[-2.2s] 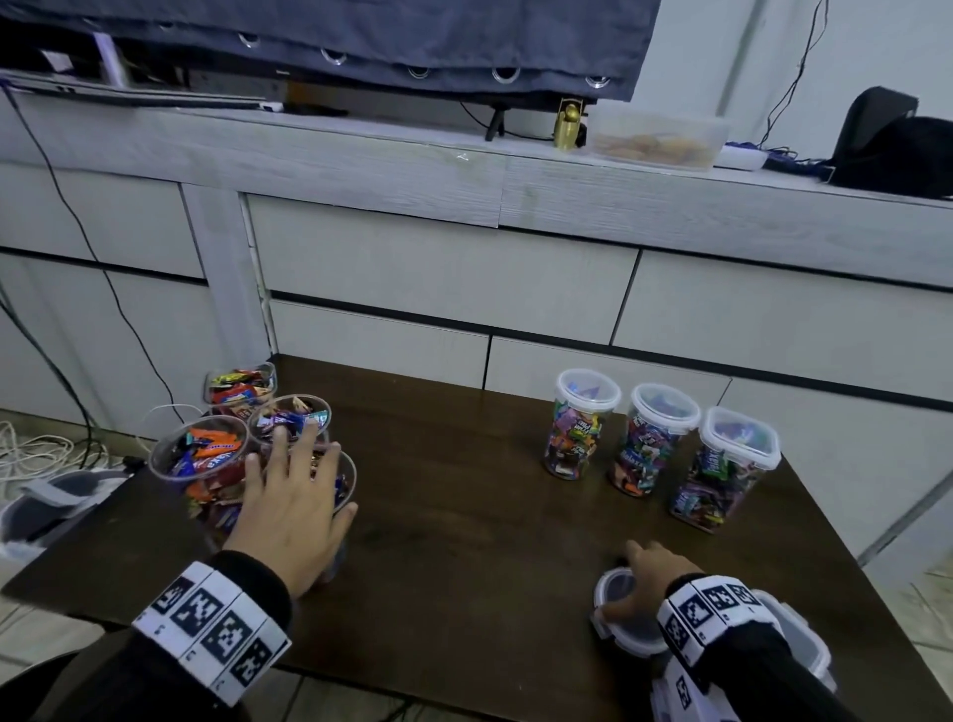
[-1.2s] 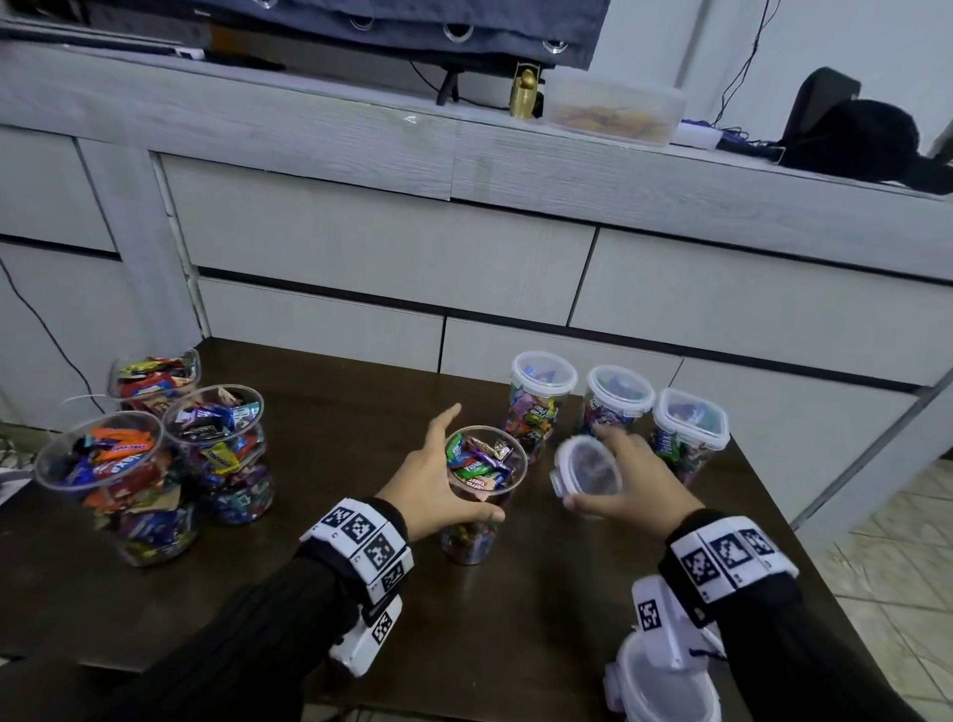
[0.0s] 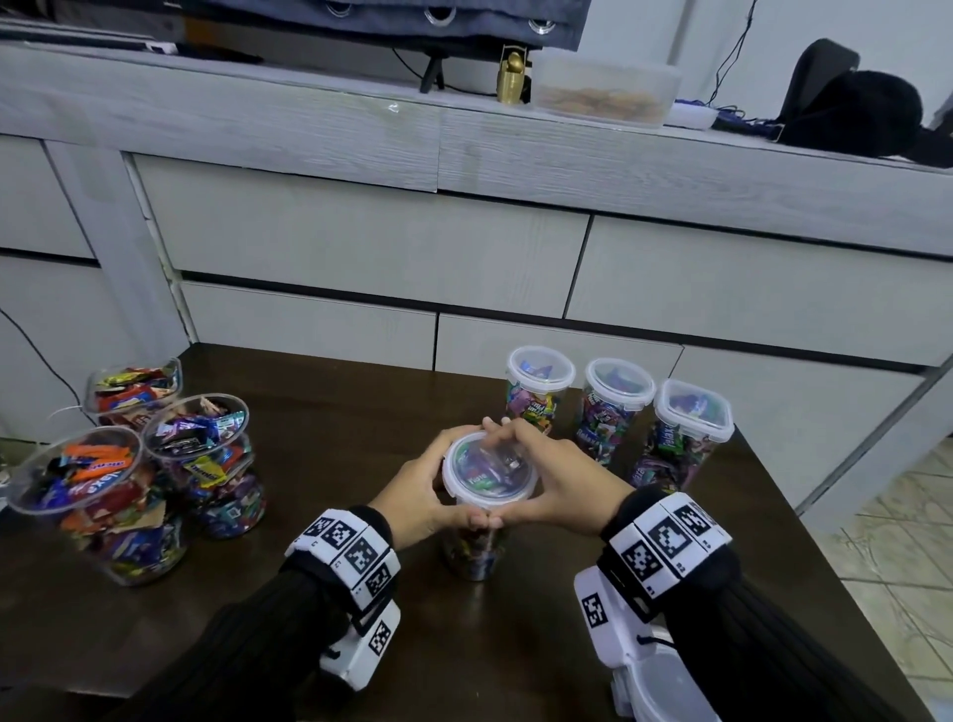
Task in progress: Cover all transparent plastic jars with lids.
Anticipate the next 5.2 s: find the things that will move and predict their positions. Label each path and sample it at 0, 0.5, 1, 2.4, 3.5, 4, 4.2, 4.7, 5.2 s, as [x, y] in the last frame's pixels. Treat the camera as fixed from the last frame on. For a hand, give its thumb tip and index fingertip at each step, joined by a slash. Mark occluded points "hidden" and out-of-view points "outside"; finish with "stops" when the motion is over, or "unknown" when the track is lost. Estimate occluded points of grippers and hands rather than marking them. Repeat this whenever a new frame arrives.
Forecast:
round clear candy jar: [478, 529] [482, 529] [473, 535] [511, 522] [581, 459] stops
round jar with orange candies: [104, 509] [104, 509] [104, 509] [104, 509] hidden [131, 524] [168, 549] [439, 541] [485, 575]
round clip-on plastic lid: [488, 469] [490, 473] [480, 480] [526, 469] [587, 415] stops
round clip-on plastic lid: [667, 689] [667, 689] [667, 689] [667, 689] [667, 689] [666, 695] [653, 651] [574, 495] [500, 533]
left hand: [502, 521]/[487, 431] [469, 490]/[466, 423] [512, 482]/[489, 428] [511, 440]/[515, 450] [256, 404]/[200, 366] [172, 493]/[75, 446] [213, 530]/[132, 468] [467, 567]/[433, 438] [528, 603]/[486, 485]
right hand: [484, 519]/[485, 448] [503, 522]/[496, 449] [514, 523]/[501, 471] [514, 523]/[504, 436] [584, 562]/[601, 512] [624, 706]/[617, 574] [611, 665]/[614, 546] [528, 500]/[546, 436] [468, 556]/[462, 468]

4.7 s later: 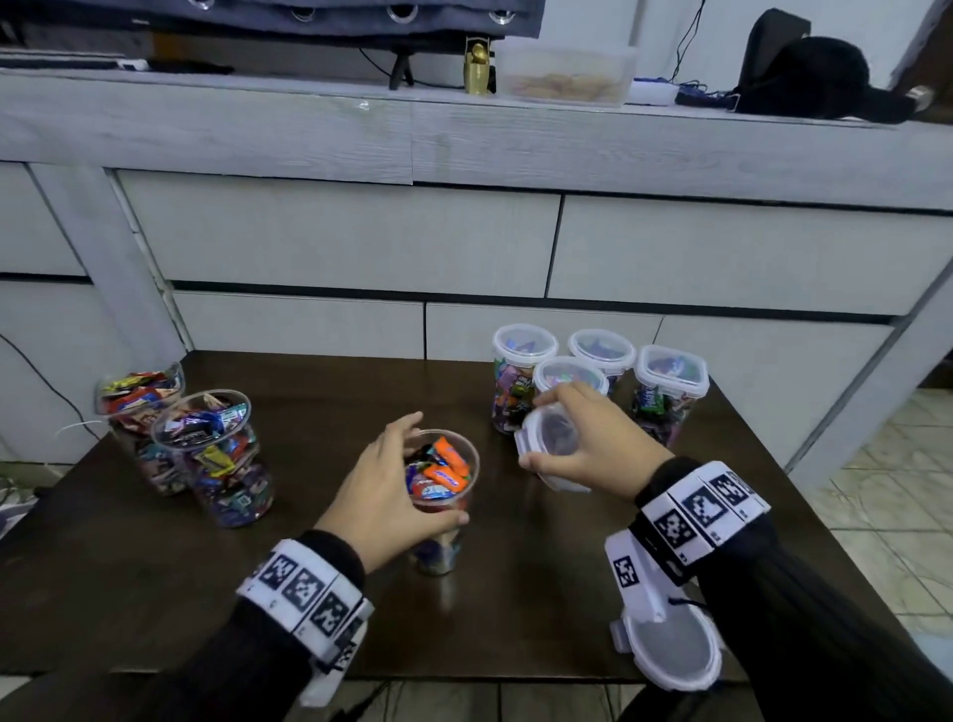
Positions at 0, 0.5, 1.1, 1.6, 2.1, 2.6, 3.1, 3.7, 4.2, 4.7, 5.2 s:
round jar with orange candies: [438, 503] [483, 532] [483, 537] [484, 528] [478, 520] [474, 516] [470, 422] [478, 416] stops
round clear candy jar: [217, 459] [217, 459] [217, 459] [217, 459] [217, 459] [217, 459] [217, 459] [215, 451] [213, 445] [371, 497] [494, 557]
round clip-on plastic lid: [554, 444] [490, 481] [488, 483] [492, 477] [486, 470] [481, 469] [472, 376] [481, 376] stops
round clip-on plastic lid: [673, 646] [673, 646] [673, 646] [673, 646] [673, 646] [673, 646] [673, 646] [673, 646] [675, 649] [558, 485] [491, 509]
left hand: [466, 525]/[426, 412] [524, 552]/[480, 453] [487, 507]/[477, 442] [485, 506]/[483, 449] [466, 484]/[471, 434] [487, 502]/[470, 413] [431, 550]/[425, 495] [303, 420]/[255, 376] [255, 429]/[152, 415] [405, 501]/[343, 432] [516, 563]/[483, 458]
right hand: [517, 459]/[531, 402] [465, 512]/[454, 436] [471, 466]/[466, 431] [506, 486]/[498, 432] [505, 519]/[488, 428] [483, 524]/[455, 447] [482, 419]/[462, 365] [553, 503]/[555, 457] [636, 674]/[649, 578] [534, 488]/[549, 433] [475, 523]/[467, 443]

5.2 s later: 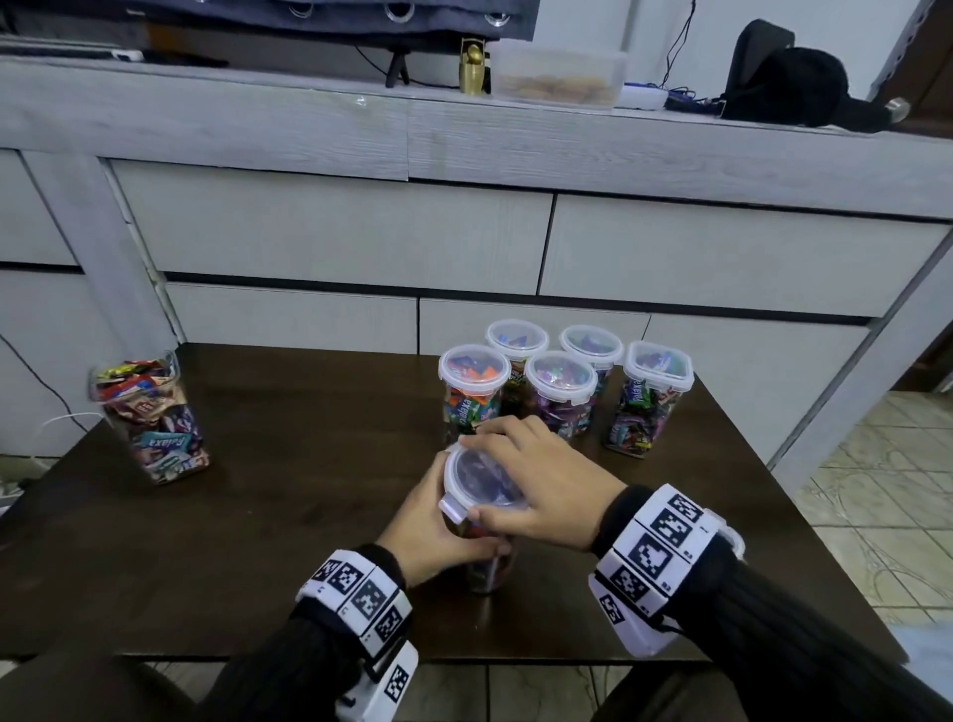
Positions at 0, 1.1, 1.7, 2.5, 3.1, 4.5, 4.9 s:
round clear candy jar: [485, 539] [483, 528] [481, 526] [476, 525] [610, 446] [617, 430] [617, 430]
square clear candy jar: [152, 420] [152, 420] [152, 420] [152, 420] [152, 420] [262, 432] [397, 500]
round clip-on plastic lid: [485, 481] [489, 477] [486, 477] [483, 480] [623, 407] [634, 398] [634, 398]
square clip-on plastic lid: [727, 537] [727, 537] [727, 537] [727, 537] [727, 537] [599, 526] [560, 537]
left hand: [507, 547]/[476, 447] [478, 514]/[468, 426] [506, 562]/[482, 467] [503, 552]/[485, 464] [477, 552]/[472, 510] [290, 435]/[234, 379] [421, 528]/[389, 435]
right hand: [468, 506]/[460, 431] [500, 537]/[494, 430] [495, 531]/[508, 430] [478, 541]/[454, 431] [610, 453]/[622, 389] [591, 554]/[614, 492] [555, 568]/[564, 501]

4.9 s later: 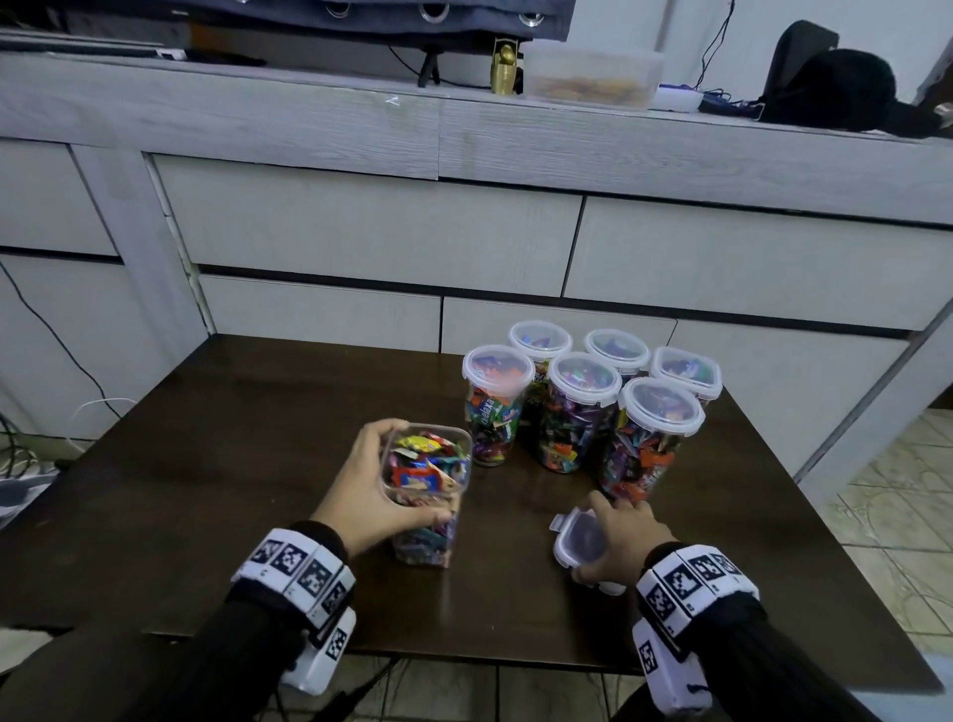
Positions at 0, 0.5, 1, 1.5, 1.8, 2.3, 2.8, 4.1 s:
square clear candy jar: [426, 496] [511, 526] [513, 539] [512, 538] [525, 536] [510, 519] [518, 529] [517, 523]
square clip-on plastic lid: [584, 542] [546, 456] [527, 485] [526, 486] [534, 481] [522, 470] stops
left hand: [442, 525]/[413, 431] [540, 555]/[497, 450] [547, 552]/[520, 477] [526, 523]/[504, 428] [522, 558]/[502, 456] [536, 561]/[500, 460] [546, 573]/[524, 476] [555, 566]/[539, 463]
right hand: [573, 573]/[584, 506] [529, 495]/[520, 417] [515, 532]/[494, 450] [508, 534]/[500, 454] [547, 533]/[546, 428] [495, 516]/[528, 428] [494, 521]/[508, 452] [499, 493]/[506, 442]

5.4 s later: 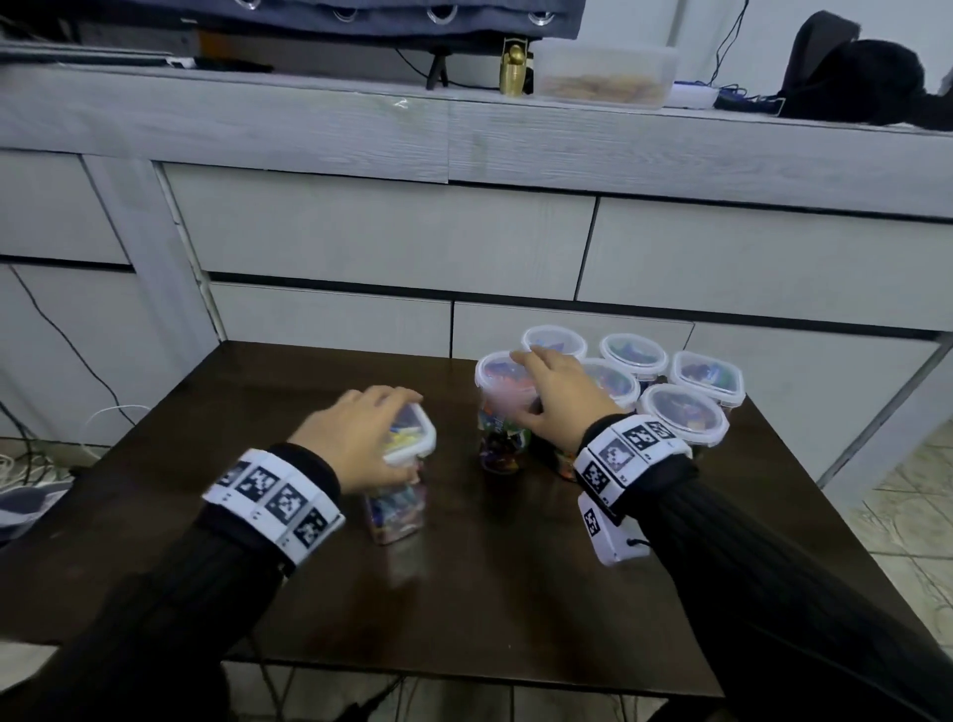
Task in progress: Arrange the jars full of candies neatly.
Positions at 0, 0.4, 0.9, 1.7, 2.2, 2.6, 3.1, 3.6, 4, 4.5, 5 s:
round clear candy jar: [603, 399] [603, 399] [603, 399] [603, 399] [603, 399] [579, 425] [543, 407] [482, 364] [466, 341] [466, 337] [471, 334]
round jar with orange candies: [503, 417] [478, 409] [383, 361] [364, 328] [369, 322] stops
square clear candy jar: [396, 479] [310, 435] [303, 355] [327, 322] [319, 321] stops
round lidded candy jar: [552, 345] [552, 345] [552, 345] [552, 345] [552, 345] [555, 371] [488, 375] [435, 350] [429, 328] [431, 331] [420, 333]
round clip-on plastic lid: [608, 381] [608, 381] [608, 381] [608, 381] [608, 381] [588, 378] [552, 363] [489, 322] [471, 303] stops
round clip-on plastic lid: [505, 372] [478, 364] [380, 317] [364, 288] stops
square clip-on plastic lid: [402, 432] [311, 390] [301, 315] [324, 285] [314, 283] stops
left hand: [416, 471]/[420, 394] [313, 430]/[329, 355] [290, 352]/[302, 313] [319, 316]/[332, 278] [438, 316]/[448, 289] [533, 371]/[567, 334] [469, 356]/[492, 317] [421, 321]/[432, 303] [415, 312]/[428, 285] [427, 320]/[429, 277] [560, 361]/[573, 320]
right hand: [510, 413]/[512, 350] [497, 412]/[464, 354] [390, 356]/[378, 316] [369, 317]/[364, 283] [473, 353]/[490, 319] [580, 405]/[596, 368] [555, 380]/[556, 348] [490, 344]/[486, 317] [474, 320]/[471, 296] [467, 339]/[470, 290] [583, 383]/[609, 359]

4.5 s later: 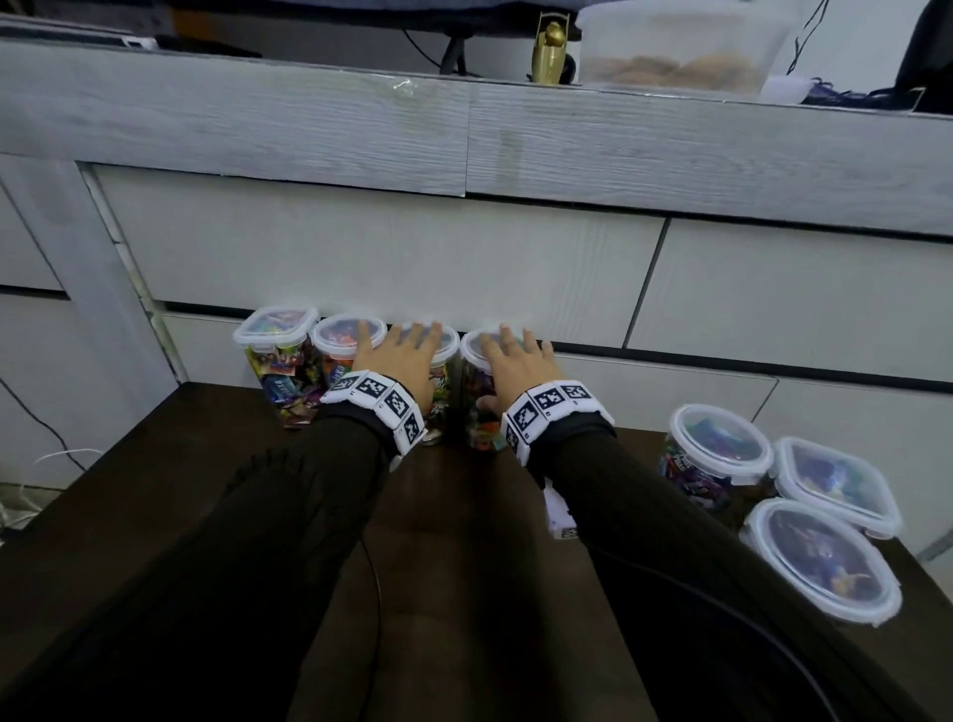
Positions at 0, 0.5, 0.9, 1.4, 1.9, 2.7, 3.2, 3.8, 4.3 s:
round clear candy jar: [804, 581] [804, 581] [787, 632] [662, 520] [630, 432] [631, 411] stops
round lidded candy jar: [709, 462] [709, 462] [708, 487] [584, 461] [579, 412] [567, 395] [561, 403] stops
square lidded candy jar: [831, 496] [831, 496] [831, 496] [831, 496] [831, 496] [831, 496] [794, 536] [698, 445] [690, 415]
round clip-on plastic lid: [822, 558] [798, 552] [780, 547] [669, 455] [644, 378] [644, 364] stops
left hand: [431, 374]/[436, 317] [616, 448]/[632, 388] [671, 477]/[721, 423] [572, 449]/[584, 392] [562, 388]/[567, 352] [581, 466]/[576, 409] [539, 614]/[506, 540] stops
right hand: [484, 401]/[489, 335] [664, 506]/[697, 462] [773, 584]/[773, 502] [660, 479]/[650, 435] [636, 389]/[628, 361] [636, 429]/[650, 357] [803, 552]/[813, 470] [730, 434]/[716, 394] [715, 401]/[700, 358]

